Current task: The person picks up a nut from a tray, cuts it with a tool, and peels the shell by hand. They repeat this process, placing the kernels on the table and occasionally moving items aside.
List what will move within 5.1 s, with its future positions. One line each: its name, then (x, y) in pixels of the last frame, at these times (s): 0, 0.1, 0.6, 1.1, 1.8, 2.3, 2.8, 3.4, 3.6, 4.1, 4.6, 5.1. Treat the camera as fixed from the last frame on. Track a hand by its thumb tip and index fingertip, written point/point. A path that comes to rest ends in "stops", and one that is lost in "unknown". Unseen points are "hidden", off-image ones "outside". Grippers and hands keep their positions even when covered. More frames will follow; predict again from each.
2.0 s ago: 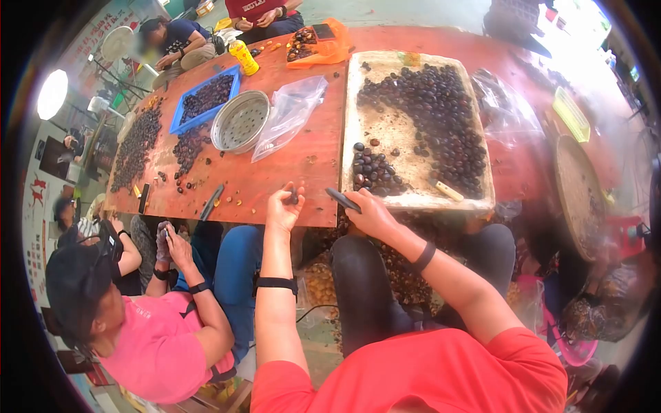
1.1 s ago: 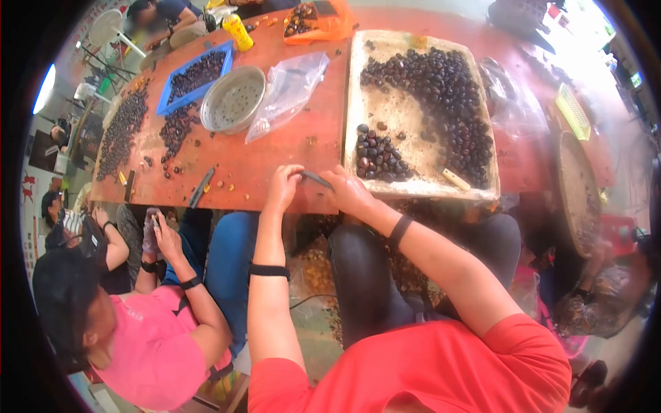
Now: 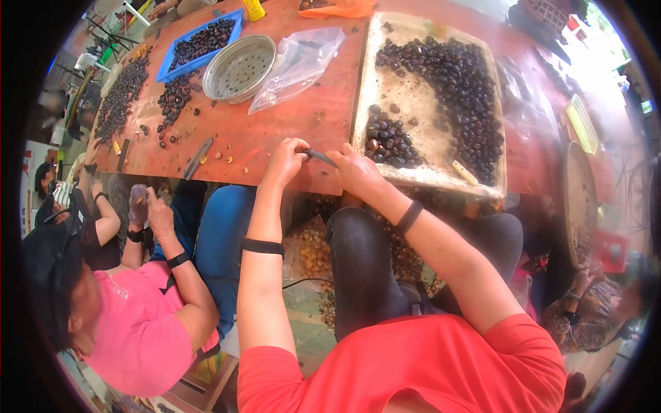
grey utility knife: (320, 157) (325, 160) (321, 159) (337, 172) (362, 171) (338, 159) (323, 156) (329, 165) (327, 156) (320, 154) (348, 166) (410, 217)
dark brown nut: hidden hidden hidden hidden (315, 143) (308, 150) (302, 149) (306, 148) (306, 146) (303, 145) (335, 128) hidden
left hand: (303, 156)/(305, 147) (304, 156)/(305, 147) (305, 157)/(303, 149) (316, 151)/(312, 145) (313, 147)/(315, 135) (308, 155)/(307, 143) (301, 155)/(305, 144) (303, 151)/(305, 141) (302, 152)/(308, 141) (300, 150)/(308, 139) (334, 136)/(334, 124) (318, 221)/(320, 227)
right hand: (337, 168)/(331, 155) (341, 172)/(336, 157) (334, 170)/(329, 157) (348, 183)/(345, 173) (370, 183)/(365, 168) (346, 169)/(340, 153) (332, 167)/(327, 155) (339, 174)/(333, 162) (338, 167)/(333, 154) (334, 167)/(329, 152) (360, 181)/(356, 165) (416, 227)/(412, 209)

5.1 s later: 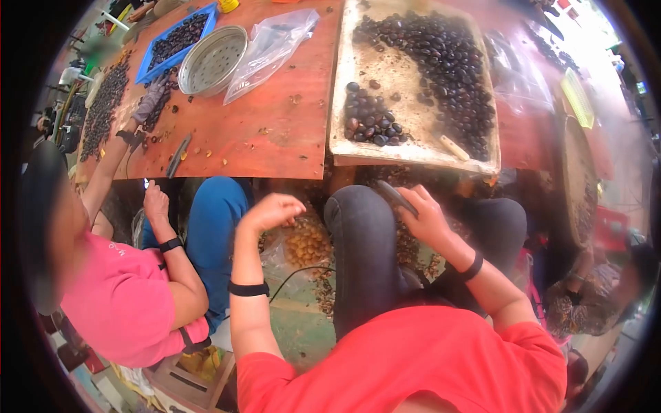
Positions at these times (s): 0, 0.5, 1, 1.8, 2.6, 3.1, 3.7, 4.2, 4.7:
grey utility knife: (396, 197) (431, 216) (437, 202) (327, 157) (303, 144) (310, 145) (304, 148) (319, 160) (417, 174)
left hand: (300, 208)/(303, 214) (295, 180)/(288, 176) (300, 177)/(297, 175) (288, 147)/(290, 135) (282, 144)/(286, 132) (285, 146)/(288, 134) (280, 144)/(285, 133) (289, 137)/(289, 131) (379, 76)/(374, 73)
right hand: (402, 207)/(397, 188) (426, 229)/(422, 212) (434, 216)/(433, 200) (339, 167)/(330, 147) (310, 158)/(309, 139) (314, 156)/(315, 142) (306, 160)/(310, 148) (333, 170)/(326, 153) (428, 192)/(424, 170)

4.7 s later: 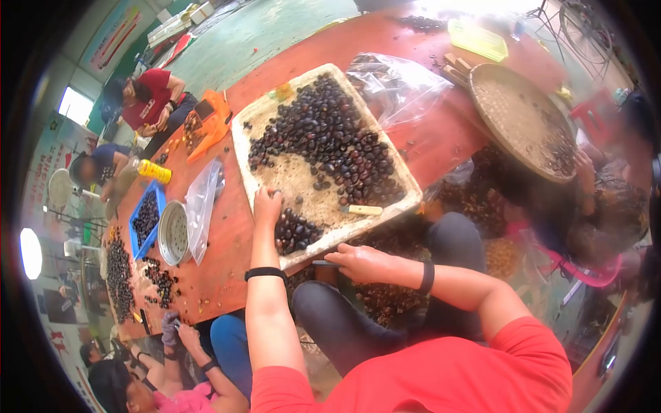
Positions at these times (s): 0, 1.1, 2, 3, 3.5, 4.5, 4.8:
grey utility knife: (326, 263) (447, 151) (453, 148) (439, 150) (384, 169) (249, 275) (244, 277)
dark brown nut: hidden hidden hidden (321, 148) (304, 171) (236, 276) (238, 274)
left hand: (277, 193)/(274, 191) (332, 176)/(315, 168) (360, 136)/(351, 121) (308, 139)/(311, 137) (291, 158)/(293, 157) (241, 279)/(235, 270) (242, 279)/(237, 268)
right hand: (344, 271)/(330, 257) (447, 170)/(441, 153) (451, 165)/(448, 147) (439, 166)/(433, 151) (385, 187)/(378, 173) (256, 278)/(247, 270) (253, 280)/(245, 272)

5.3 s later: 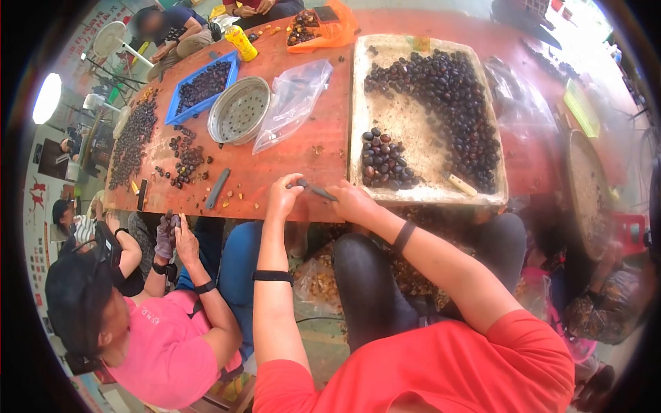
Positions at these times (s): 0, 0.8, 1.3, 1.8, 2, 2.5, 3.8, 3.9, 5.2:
grey utility knife: (320, 192) (312, 185) (339, 199) (373, 205) (360, 202) (337, 190) (318, 182) (318, 183) (322, 179)
dark brown nut: (299, 182) (300, 179) (321, 163) hidden hidden hidden hidden hidden hidden
dark brown nut: hidden hidden hidden (332, 154) (296, 179) (300, 183) (302, 177) stops
left hand: (302, 188)/(300, 174) (301, 187)/(306, 175) (320, 170)/(322, 158) (339, 145)/(341, 141) (296, 170)/(300, 161) (301, 188)/(299, 174) (305, 183)/(306, 169) (305, 183)/(306, 170) (305, 177)/(306, 166)
right hand: (335, 201)/(329, 190) (327, 195)/(322, 183) (354, 209)/(350, 199) (382, 215)/(377, 199) (369, 212)/(363, 197) (345, 198)/(339, 184) (328, 192)/(323, 177) (329, 192)/(323, 178) (334, 189)/(330, 178)

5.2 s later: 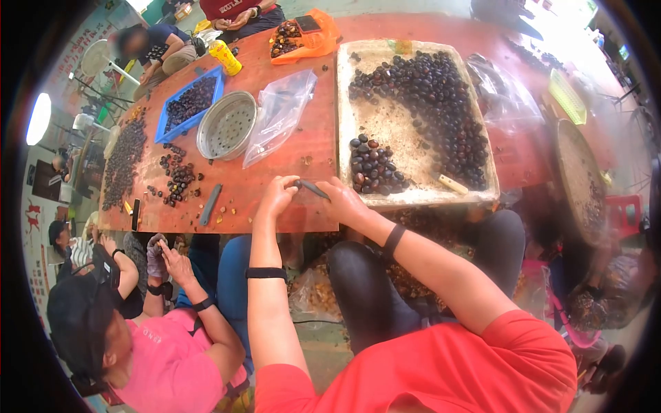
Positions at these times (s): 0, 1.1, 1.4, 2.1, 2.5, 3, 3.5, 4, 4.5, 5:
grey utility knife: (313, 189) (322, 200) (350, 206) (350, 196) (327, 196) (314, 195) (313, 187) (316, 188) (304, 186) (307, 189)
dark brown nut: (295, 184) (301, 176) (354, 144) hidden hidden hidden hidden hidden hidden hidden
left hand: (296, 188)/(297, 177) (301, 182)/(301, 171) (354, 153)/(356, 140) (276, 180)/(283, 176) (282, 184)/(286, 180) (290, 196)/(289, 183) (294, 191)/(288, 180) (294, 191)/(293, 178) stops
right hand: (325, 198)/(320, 187) (332, 208)/(330, 199) (362, 217)/(356, 202) (360, 205)/(352, 193) (333, 207)/(326, 191) (324, 202)/(316, 190) (321, 197)/(315, 185) (325, 196)/(316, 182) (315, 192)/(309, 182) (321, 198)/(314, 186)

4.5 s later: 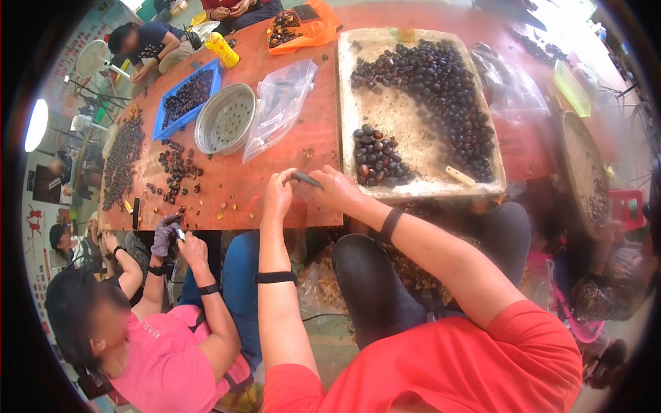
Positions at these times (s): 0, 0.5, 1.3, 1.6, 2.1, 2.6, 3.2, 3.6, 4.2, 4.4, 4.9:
grey utility knife: (307, 180) (309, 182) (312, 172) (317, 170) (315, 172) (322, 182) (404, 188) (426, 191) (348, 194) (328, 195) (308, 195)
dark brown nut: hidden hidden hidden hidden hidden hidden hidden (344, 161) (300, 193) (295, 194) (292, 191)
left hand: (293, 182)/(294, 169) (294, 180)/(294, 170) (297, 176)/(300, 162) (299, 174)/(303, 161) (303, 174)/(303, 161) (299, 171)/(298, 161) (364, 150)/(362, 149) (346, 146)/(347, 144) (304, 199)/(302, 185) (295, 200)/(295, 186) (294, 196)/(296, 186)
right hand: (318, 186)/(311, 175) (325, 191)/(317, 179) (321, 184)/(319, 169) (330, 180)/(322, 167) (328, 181)/(320, 170) (334, 191)/(331, 181) (411, 200)/(408, 184) (430, 204)/(428, 188) (357, 204)/(350, 188) (337, 203)/(329, 189) (319, 201)/(312, 191)

